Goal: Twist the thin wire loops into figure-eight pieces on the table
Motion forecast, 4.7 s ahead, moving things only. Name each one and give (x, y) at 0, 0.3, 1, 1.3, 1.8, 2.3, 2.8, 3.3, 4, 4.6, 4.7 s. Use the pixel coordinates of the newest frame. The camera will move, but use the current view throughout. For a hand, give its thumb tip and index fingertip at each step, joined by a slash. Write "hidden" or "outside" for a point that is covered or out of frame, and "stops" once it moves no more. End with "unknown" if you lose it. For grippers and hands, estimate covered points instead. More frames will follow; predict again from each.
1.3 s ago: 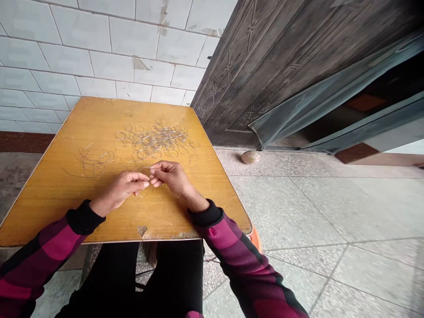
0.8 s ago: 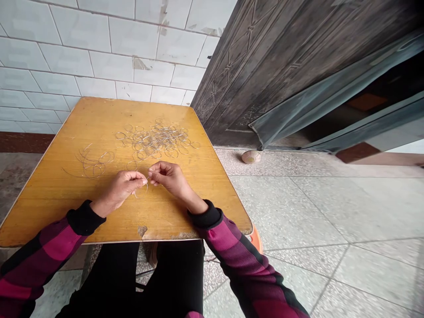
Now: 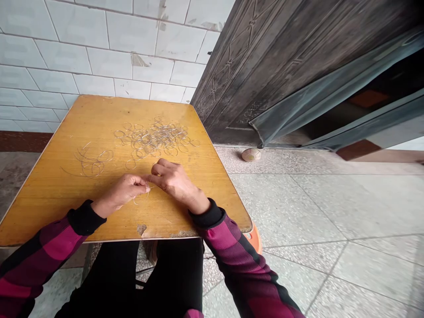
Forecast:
thin wire piece (figure-eight): (145, 187) (146, 188) (148, 190) (149, 191) (147, 187) (143, 178) (142, 179) (132, 172) (133, 173) (134, 168) (134, 167)
left hand: (150, 189)/(147, 193) (150, 188)/(145, 194) (151, 193)/(146, 198) (152, 194)/(144, 198) (150, 188)/(145, 194) (143, 176)/(142, 181) (144, 176)/(141, 183) (137, 167)/(131, 171) (137, 168)/(132, 172) (133, 163)/(135, 165) (133, 163)/(136, 164)
right hand: (149, 179)/(145, 179) (149, 176)/(150, 180) (148, 189)/(148, 189) (146, 188)/(149, 189) (145, 175)/(147, 177) (147, 170)/(152, 175) (144, 170)/(150, 180) (135, 187)/(137, 182) (133, 186)/(138, 185) (136, 183)/(139, 182) (136, 183)/(139, 182)

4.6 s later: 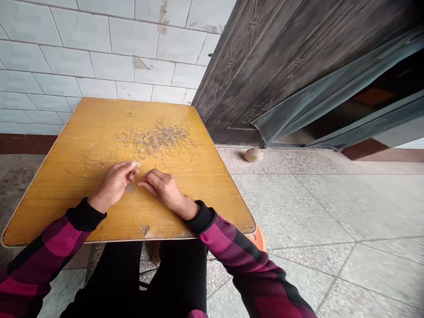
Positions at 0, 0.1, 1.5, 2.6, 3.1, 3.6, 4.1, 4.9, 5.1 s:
thin wire piece (figure-eight): (137, 170) (138, 168) (148, 178) (144, 174) (146, 183) (147, 183) (149, 177) (162, 173) (162, 173)
left hand: (137, 164)/(139, 166) (137, 164)/(139, 166) (148, 178)/(147, 185) (144, 174)/(140, 181) (148, 181)/(142, 190) (149, 182)/(145, 190) (150, 176)/(149, 183) (146, 177)/(146, 177) (142, 173)/(143, 173)
right hand: (139, 184)/(142, 183) (140, 184)/(143, 183) (151, 177)/(150, 177) (148, 169)/(146, 173) (147, 170)/(149, 173) (148, 166)/(152, 171) (151, 162)/(154, 169) (182, 158)/(180, 161) (184, 157)/(182, 159)

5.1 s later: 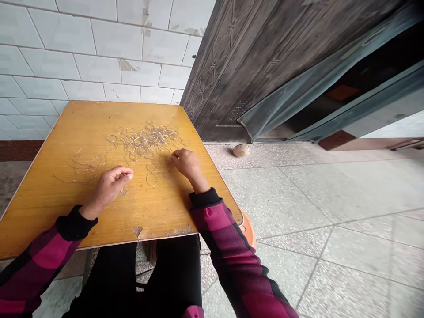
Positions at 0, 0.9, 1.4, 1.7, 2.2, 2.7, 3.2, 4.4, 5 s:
thin curved wire strand: hidden (93, 162) (89, 160) (75, 151) (92, 155) (124, 183) (128, 199) stops
left hand: (132, 175)/(133, 175) (94, 165)/(93, 168) (90, 159)/(93, 163) (70, 147)/(72, 152) (92, 155)/(89, 159) (125, 160)/(121, 162) (123, 159)/(120, 160) (138, 177)/(138, 180) (134, 173)/(134, 176)
right hand: (173, 156)/(172, 158) (153, 163)/(150, 163) (153, 164)/(150, 165) (153, 165)/(149, 166) (144, 169)/(142, 161) (131, 185)/(126, 176) (129, 184)/(129, 180) (145, 164)/(144, 168) (138, 173)/(139, 175)

